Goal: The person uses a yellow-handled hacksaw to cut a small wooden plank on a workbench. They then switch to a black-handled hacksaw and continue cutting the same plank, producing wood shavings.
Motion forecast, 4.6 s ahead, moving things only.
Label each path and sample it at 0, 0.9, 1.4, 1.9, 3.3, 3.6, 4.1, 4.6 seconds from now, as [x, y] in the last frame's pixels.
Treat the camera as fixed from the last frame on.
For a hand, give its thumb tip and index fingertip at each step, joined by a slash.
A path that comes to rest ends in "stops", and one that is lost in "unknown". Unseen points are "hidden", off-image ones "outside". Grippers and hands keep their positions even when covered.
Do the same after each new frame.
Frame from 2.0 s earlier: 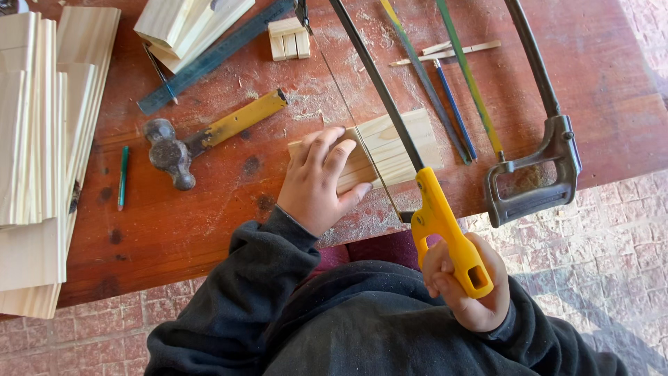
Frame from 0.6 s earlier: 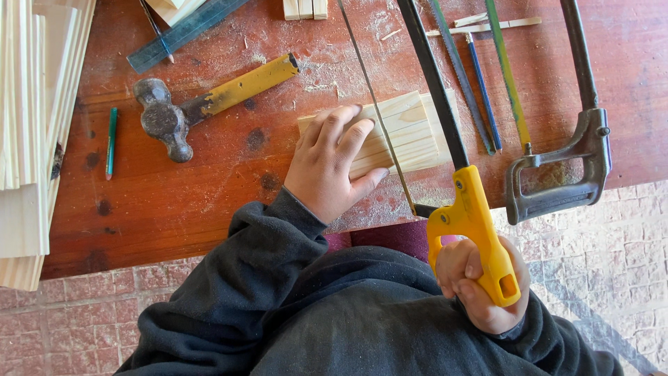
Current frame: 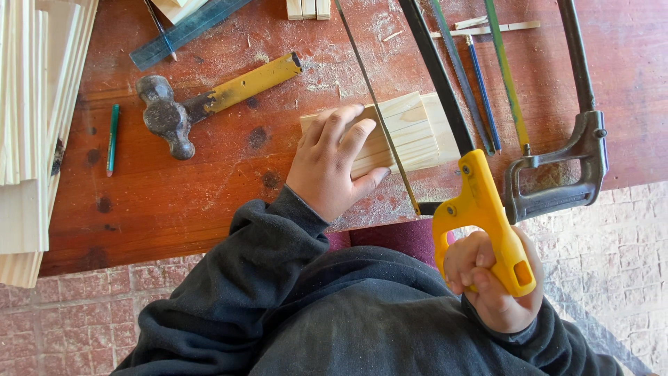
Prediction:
yellow-handled hacksaw: [457, 125] [439, 117] [446, 117] [447, 128] [428, 87] [428, 89] [437, 98] [453, 139]
right hand: [476, 274]/[482, 266] [463, 253]/[476, 251] [457, 257]/[466, 251] [452, 262]/[462, 261] [438, 205]/[441, 208] [436, 205]/[439, 210] [446, 233]/[447, 223] [471, 290]/[475, 281]

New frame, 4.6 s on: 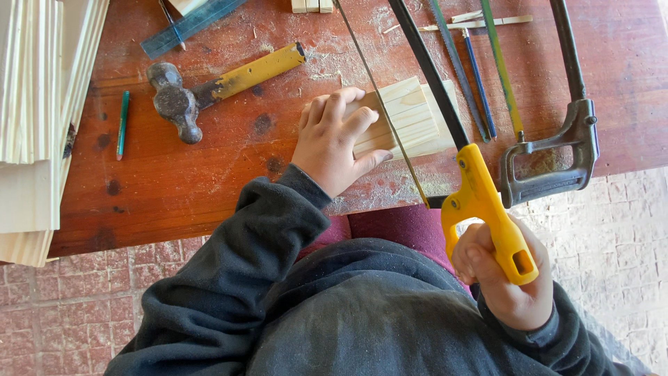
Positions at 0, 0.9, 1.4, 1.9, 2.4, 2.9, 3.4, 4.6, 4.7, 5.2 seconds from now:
yellow-handled hacksaw: [451, 117] [458, 116] [506, 117] [609, 96] [612, 93] [613, 87] stops
dark metal-handled hacksaw: [555, 100] [555, 100] [555, 100] [555, 100] [555, 100] [555, 100] [556, 92] [627, 99] [559, 106] [477, 121]
small wooden plank with saw cut: [378, 122] [379, 118] [378, 116] [406, 113] [416, 121] [428, 119] [405, 141] [390, 116] stops
left hand: [383, 153]/[371, 119] [388, 150]/[366, 121] [382, 159]/[377, 101] [385, 122]/[403, 98] [416, 97]/[410, 85] [413, 81]/[426, 83] [386, 115]/[400, 109] [399, 154]/[376, 88] [395, 161]/[382, 88] [387, 150]/[386, 110]
right hand: [470, 263]/[473, 254] [472, 242]/[489, 253] [508, 222]/[523, 227] [585, 168]/[619, 189] [616, 153]/[638, 155] [583, 199]/[592, 186] [528, 187]/[525, 195] [582, 240]/[562, 242] [526, 246]/[518, 252] [473, 247]/[475, 250]

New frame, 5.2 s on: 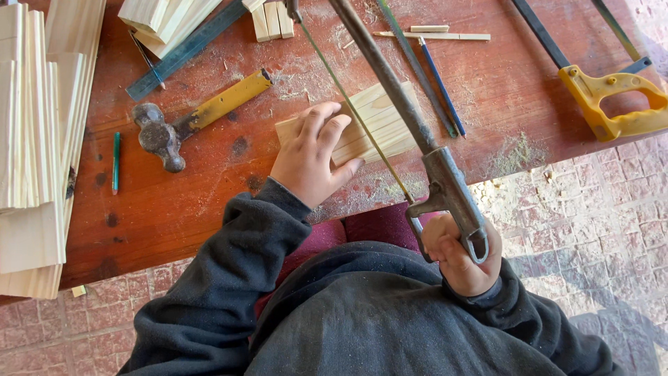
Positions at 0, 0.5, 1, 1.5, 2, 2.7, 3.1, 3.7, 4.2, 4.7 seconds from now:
dark metal-handled hacksaw: [415, 125] [415, 137] [423, 140] [423, 153] [403, 132] [406, 135] [429, 150] [411, 146] [410, 143] [409, 137]
small wooden plank with saw cut: [358, 126] [358, 125] [363, 131] [367, 135] [362, 137] [363, 138] [365, 133] [366, 136] stops
left hand: [357, 159]/[348, 122] [356, 165]/[350, 126] [362, 173]/[355, 135] [372, 168]/[358, 139] [371, 169]/[356, 141] [371, 169]/[358, 141] [370, 173]/[358, 139] [373, 171]/[358, 140] [374, 173]/[358, 141] [371, 176]/[361, 142]
right hand: [442, 243]/[446, 246] [439, 256]/[439, 251] [448, 255]/[450, 264] [455, 258]/[458, 269] [428, 226]/[426, 238] [432, 225]/[432, 242] [456, 246]/[459, 273] [444, 245]/[445, 263] [439, 244]/[439, 192] [438, 241]/[438, 256]

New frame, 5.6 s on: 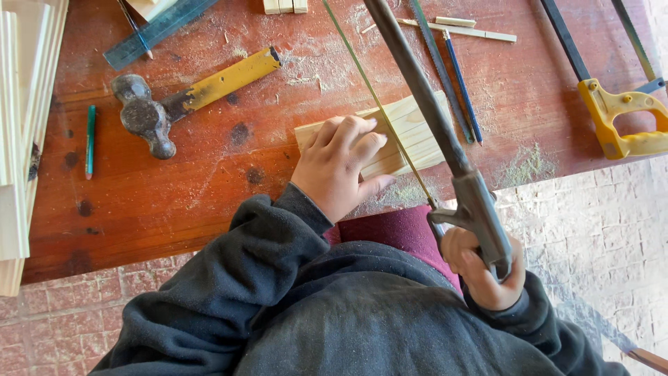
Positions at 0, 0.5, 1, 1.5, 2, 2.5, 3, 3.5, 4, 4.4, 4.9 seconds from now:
dark metal-handled hacksaw: [451, 146] [452, 146] [461, 143] [442, 117] [446, 137] [445, 129] [450, 145] [446, 139] [443, 137] [469, 179] [473, 202]
right hand: [464, 252]/[458, 262] [464, 255]/[463, 269] [471, 255]/[469, 273] [453, 228]/[451, 242] [449, 243]/[448, 257] [445, 236]/[444, 249] [451, 252]/[450, 262] [454, 244]/[451, 254] [450, 247]/[447, 257] [475, 281]/[467, 288] [481, 301]/[476, 307]

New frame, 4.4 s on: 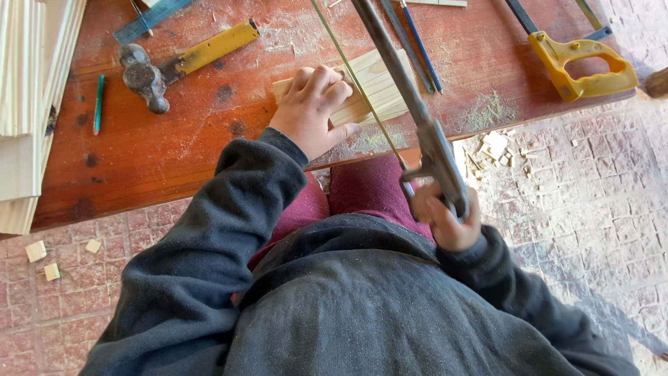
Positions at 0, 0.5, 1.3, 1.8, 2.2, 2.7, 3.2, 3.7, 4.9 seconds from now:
dark metal-handled hacksaw: [414, 102] [421, 122] [380, 57] [405, 113] [421, 101] [438, 98] [449, 105] [428, 108] [392, 102]
small wooden plank with saw cut: [355, 90] [355, 91] [352, 95] [350, 92] [351, 89] [342, 68] [322, 83] [342, 95] [344, 92]
left hand: [358, 130]/[344, 97] [358, 130]/[345, 97] [356, 128]/[344, 99] [353, 130]/[345, 84] [351, 118]/[323, 63] [330, 104]/[332, 36] [321, 83]/[343, 65] [332, 93]/[317, 54] [347, 122]/[338, 80]
right hand: [431, 197]/[426, 208] [437, 213]/[436, 224] [399, 161]/[405, 181] [427, 226]/[430, 235] [431, 218]/[435, 226] [450, 225]/[455, 233] [455, 233]/[457, 241] [443, 232]/[448, 241] [416, 214]/[418, 223]

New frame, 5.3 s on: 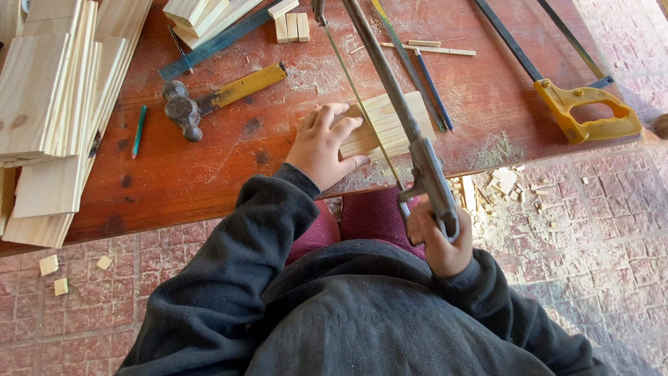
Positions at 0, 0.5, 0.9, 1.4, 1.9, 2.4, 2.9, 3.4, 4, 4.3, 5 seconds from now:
dark metal-handled hacksaw: [407, 119] [396, 104] [397, 103] [396, 83] [390, 94] [395, 102] [404, 114] [398, 112] [408, 105] [409, 119] [418, 132]
small wooden plank with saw cut: [361, 127] [361, 128] [360, 128] [362, 129] [360, 128] [364, 132] [371, 139] [372, 138] [375, 139] stops
left hand: [362, 161]/[358, 123] [363, 157]/[357, 119] [366, 158]/[351, 109] [370, 159]/[352, 111] [369, 157]/[350, 112] [373, 162]/[348, 106] [378, 170]/[356, 114] [379, 171]/[359, 117] [384, 171]/[361, 118] stops
right hand: [421, 218]/[419, 231] [408, 203]/[409, 218] [409, 201]/[411, 220] [410, 175]/[415, 197] [402, 184]/[407, 205] [403, 192]/[404, 209] [408, 205]/[408, 223] [405, 199]/[409, 218] [412, 188]/[416, 209] [414, 213]/[417, 230] [423, 222]/[422, 238]

